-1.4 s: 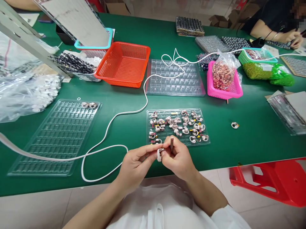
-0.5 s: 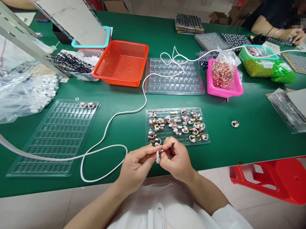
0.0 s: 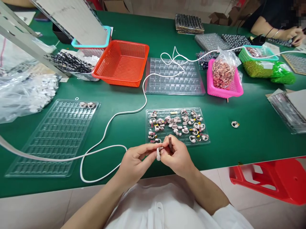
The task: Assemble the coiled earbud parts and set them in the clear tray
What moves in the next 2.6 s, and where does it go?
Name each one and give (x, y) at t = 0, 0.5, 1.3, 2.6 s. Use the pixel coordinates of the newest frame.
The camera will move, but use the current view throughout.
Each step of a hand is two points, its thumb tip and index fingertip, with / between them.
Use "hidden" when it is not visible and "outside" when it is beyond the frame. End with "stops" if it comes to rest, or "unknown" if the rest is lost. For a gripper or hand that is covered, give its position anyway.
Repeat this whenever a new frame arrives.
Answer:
white coiled earbud: (159, 153) (159, 152) (151, 147) (157, 150)
left hand: (158, 152)/(164, 145) (158, 151)/(162, 145) (153, 143)/(155, 142) (155, 149)/(158, 146)
right hand: (161, 152)/(167, 150) (159, 152)/(163, 149) (162, 147)/(159, 155) (160, 150)/(161, 154)

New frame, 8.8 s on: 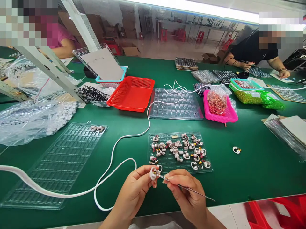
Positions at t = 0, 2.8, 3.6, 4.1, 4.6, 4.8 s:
white coiled earbud: (154, 173) (155, 173) (152, 174) (150, 179) (149, 184) (152, 184)
metal tweezers: (186, 188) (176, 175) (165, 176) (160, 188) (162, 207) (175, 189)
left hand: (157, 172)/(159, 169) (156, 173)/(156, 170) (152, 172)/(154, 170) (150, 178)/(150, 174) (149, 182)/(150, 177) (152, 181)/(153, 178)
right hand: (171, 187)/(170, 181) (178, 170)/(174, 170) (165, 176)/(160, 170) (163, 180)/(158, 174) (161, 187)/(158, 185) (161, 187)/(160, 184)

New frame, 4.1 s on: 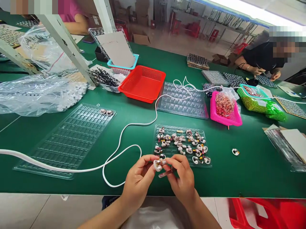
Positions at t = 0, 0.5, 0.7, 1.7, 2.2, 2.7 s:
white coiled earbud: (158, 165) (158, 168) (160, 168) (162, 170) stops
metal tweezers: (166, 173) (169, 189) (181, 176) hidden hidden hidden
left hand: (160, 163)/(159, 160) (159, 166)/(159, 163) (162, 166)/(161, 164) (160, 168)/(167, 164) stops
right hand: (169, 167)/(166, 161) (167, 173)/(167, 170) (168, 172)/(168, 170) (167, 169)/(165, 166) stops

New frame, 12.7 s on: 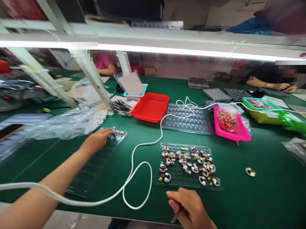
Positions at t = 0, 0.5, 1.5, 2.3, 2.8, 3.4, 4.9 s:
metal tweezers: (177, 214) (177, 204) (176, 186) (175, 180) (181, 186) (179, 183) (180, 182)
white coiled earbud: (166, 177) (166, 177) (168, 196) (169, 196) (168, 186) stops
left hand: (108, 136)/(115, 134) (139, 221)/(140, 228) (168, 194)/(171, 190) (172, 195)/(174, 194) (169, 183)/(171, 179) (168, 186)/(171, 182) (173, 185)/(175, 184)
right hand: (174, 205)/(168, 198) (178, 182)/(174, 178) (165, 199)/(168, 194) (167, 185)/(172, 188) (169, 194)/(172, 191) (172, 187)/(175, 191) (172, 187)/(174, 191)

